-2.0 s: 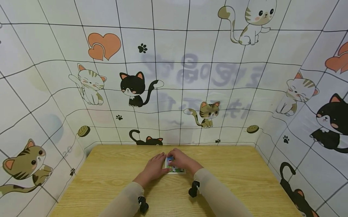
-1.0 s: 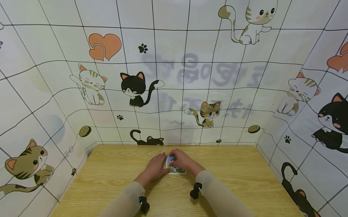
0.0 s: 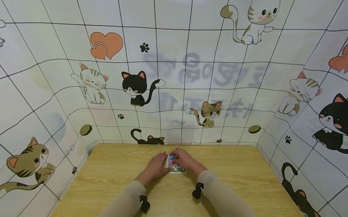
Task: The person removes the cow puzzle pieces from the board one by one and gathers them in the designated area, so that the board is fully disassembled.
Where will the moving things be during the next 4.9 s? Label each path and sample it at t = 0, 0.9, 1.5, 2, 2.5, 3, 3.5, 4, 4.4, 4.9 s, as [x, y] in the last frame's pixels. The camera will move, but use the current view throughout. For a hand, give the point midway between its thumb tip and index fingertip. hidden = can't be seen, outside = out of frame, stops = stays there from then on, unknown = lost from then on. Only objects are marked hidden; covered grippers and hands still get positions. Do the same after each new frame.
blue and pink corner puzzle piece: [172, 157] [177, 155] [187, 154] [194, 154] [198, 155] [200, 156] stops
right hand: [173, 158] [179, 156] [189, 155] [197, 154] [201, 154] stops

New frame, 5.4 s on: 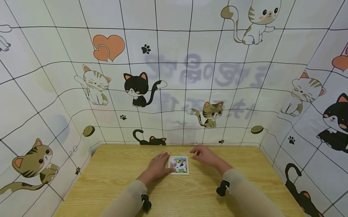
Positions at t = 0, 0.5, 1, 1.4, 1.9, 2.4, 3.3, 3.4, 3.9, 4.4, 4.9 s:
right hand: [193, 155] [182, 159] [178, 160] [178, 161] [178, 162] [178, 162] [178, 160] [179, 160] [179, 160] [180, 159] [184, 158]

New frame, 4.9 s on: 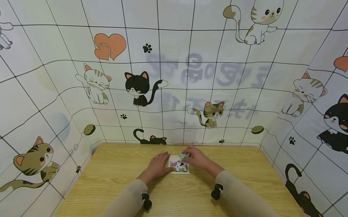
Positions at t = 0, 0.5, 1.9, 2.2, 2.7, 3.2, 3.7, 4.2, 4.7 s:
blue and yellow edge puzzle piece: [184, 156] [190, 155] [208, 155] [211, 155] stops
right hand: [184, 157] [192, 156] [211, 155] [212, 156] [215, 155] [214, 156] stops

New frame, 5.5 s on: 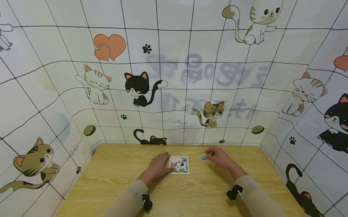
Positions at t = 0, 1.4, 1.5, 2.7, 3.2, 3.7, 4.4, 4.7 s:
right hand: [207, 155] [184, 162] [184, 162] [184, 162] [184, 161] stops

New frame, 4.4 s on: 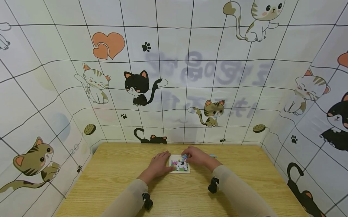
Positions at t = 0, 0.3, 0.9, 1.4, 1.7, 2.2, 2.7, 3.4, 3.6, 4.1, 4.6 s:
blue and white corner puzzle piece: [185, 157] [185, 157] [187, 157] [191, 155] [195, 154] [202, 153] [209, 153] [216, 153] [218, 153] [221, 154] [222, 156]
right hand: [186, 158] [186, 158] [188, 157] [192, 156] [196, 155] [203, 154] [211, 153] [219, 152] [220, 153] [224, 154] [224, 157]

